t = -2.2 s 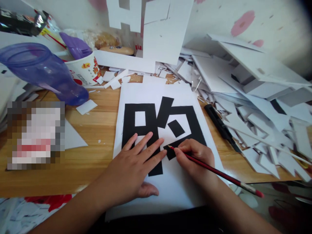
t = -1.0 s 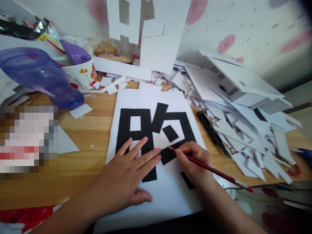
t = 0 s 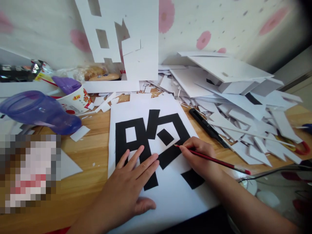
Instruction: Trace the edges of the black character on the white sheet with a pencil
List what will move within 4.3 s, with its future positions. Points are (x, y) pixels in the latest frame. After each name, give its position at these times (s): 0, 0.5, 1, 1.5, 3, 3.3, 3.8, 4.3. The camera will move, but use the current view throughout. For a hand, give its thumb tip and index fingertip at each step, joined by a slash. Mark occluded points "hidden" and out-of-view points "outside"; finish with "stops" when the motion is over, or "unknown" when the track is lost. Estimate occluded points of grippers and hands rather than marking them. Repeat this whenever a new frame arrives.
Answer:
red pencil with eraser: (210, 158) (213, 151) (212, 149) (214, 143) (199, 124) (200, 124) (202, 122) (201, 121)
left hand: (154, 206)/(159, 163) (154, 204)/(160, 164) (152, 203)/(159, 163) (185, 203)/(176, 159) (198, 181)/(190, 153) stops
right hand: (181, 146)/(184, 152) (188, 140)/(191, 147) (188, 139)/(192, 145) (191, 134)/(196, 140) (180, 123)/(182, 127) (181, 124)/(184, 127) (183, 125)/(187, 129) (183, 127)/(188, 130)

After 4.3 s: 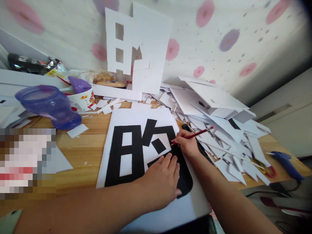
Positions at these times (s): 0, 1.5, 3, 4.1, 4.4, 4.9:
red pencil with eraser: (192, 136) (190, 130) (178, 127) (177, 129) (177, 128) (174, 127)
right hand: (176, 139)/(180, 142) (173, 127)/(178, 132) (162, 125)/(167, 130) (158, 129)/(164, 134) (159, 128)/(164, 133) (159, 126)/(164, 132)

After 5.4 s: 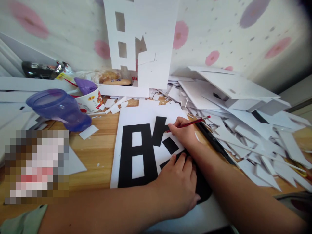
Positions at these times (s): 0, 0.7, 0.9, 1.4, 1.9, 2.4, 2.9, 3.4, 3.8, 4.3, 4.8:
red pencil with eraser: (187, 124) (192, 123) (195, 122) (200, 121) (201, 120) (190, 127) (187, 130) (187, 130) (186, 130) (187, 128) (188, 127)
right hand: (169, 125)/(176, 129) (177, 126)/(183, 129) (179, 125)/(185, 128) (184, 124)/(189, 127) (186, 124)/(191, 125) (170, 127)/(178, 131) (167, 133)/(175, 137) (167, 131)/(175, 136) (167, 131)/(175, 136) (168, 128)/(175, 134) (170, 126)/(176, 131)

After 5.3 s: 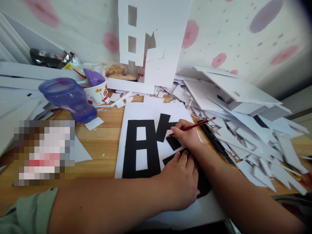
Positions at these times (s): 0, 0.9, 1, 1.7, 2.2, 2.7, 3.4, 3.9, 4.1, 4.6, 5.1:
red pencil with eraser: (191, 127) (190, 127) (192, 126) (194, 125) (196, 123) (196, 124) (197, 123) (203, 134) (205, 133) (206, 132) (209, 133)
right hand: (171, 127)/(178, 133) (173, 128)/(180, 133) (174, 127)/(181, 132) (180, 127)/(185, 130) (181, 127)/(185, 129) (181, 127)/(186, 129) (181, 128)/(187, 129) (185, 132)/(190, 137) (186, 134)/(192, 137) (186, 136)/(195, 138) (188, 134)/(197, 139)

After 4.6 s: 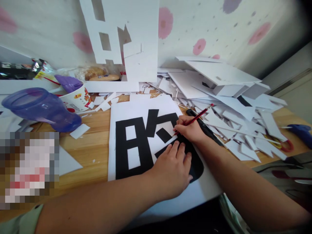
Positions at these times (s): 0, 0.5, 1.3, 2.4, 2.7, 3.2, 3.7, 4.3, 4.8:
red pencil with eraser: (193, 120) (195, 121) (193, 135) (201, 129) (186, 123) (178, 122) stops
right hand: (175, 127)/(183, 128) (176, 125)/(184, 128) (170, 135)/(178, 140) (180, 129)/(186, 135) (166, 127)/(174, 130) (160, 125)/(168, 129) (160, 125)/(167, 129) (162, 126)/(168, 129) (164, 129)/(172, 131)

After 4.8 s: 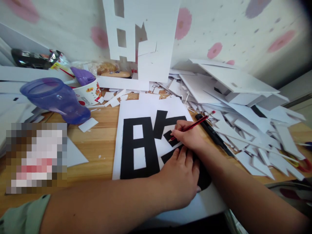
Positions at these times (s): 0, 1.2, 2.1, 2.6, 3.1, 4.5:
red pencil with eraser: (192, 126) (189, 125) (190, 125) (189, 127) (189, 127) (178, 123)
right hand: (173, 131)/(182, 134) (168, 126)/(176, 131) (169, 126)/(177, 131) (167, 128)/(176, 133) (167, 128)/(176, 133) (158, 128)/(167, 131)

